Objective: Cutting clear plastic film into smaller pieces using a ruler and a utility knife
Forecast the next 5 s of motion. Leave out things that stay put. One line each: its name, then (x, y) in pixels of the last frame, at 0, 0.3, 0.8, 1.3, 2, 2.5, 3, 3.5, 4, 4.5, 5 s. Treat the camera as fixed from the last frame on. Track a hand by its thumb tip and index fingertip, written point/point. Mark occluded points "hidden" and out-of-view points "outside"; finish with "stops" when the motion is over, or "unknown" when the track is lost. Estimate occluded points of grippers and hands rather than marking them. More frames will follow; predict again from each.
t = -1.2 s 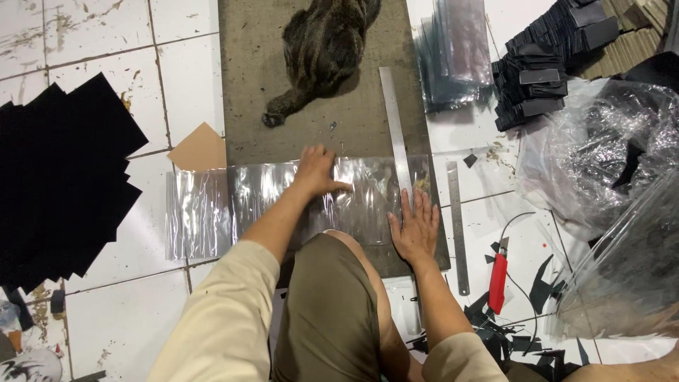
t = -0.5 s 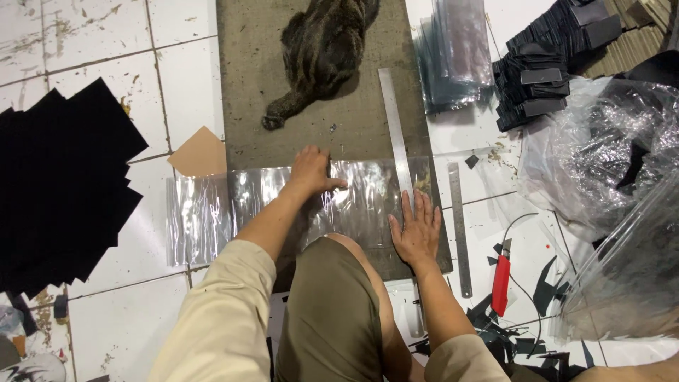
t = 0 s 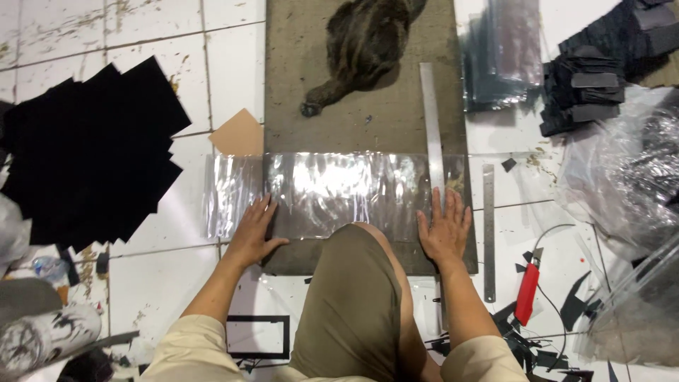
left hand: (287, 245)/(276, 203) (264, 240)/(257, 215) (215, 212)/(206, 208) (228, 225)/(231, 234) (283, 217)/(284, 204) (261, 228)/(258, 224) (245, 229)/(245, 228) (244, 223)/(245, 228) (256, 236)/(255, 233) (396, 217)/(406, 183) (404, 191)/(407, 167)
right hand: (419, 214)/(435, 189) (421, 212)/(438, 189) (418, 210)/(434, 187) (416, 210)/(433, 187) (417, 211)/(432, 187) (416, 211)/(432, 188) (416, 210)/(433, 186) (415, 209)/(431, 186) (417, 211)/(434, 189) (421, 212)/(440, 191) (438, 212)/(446, 194)

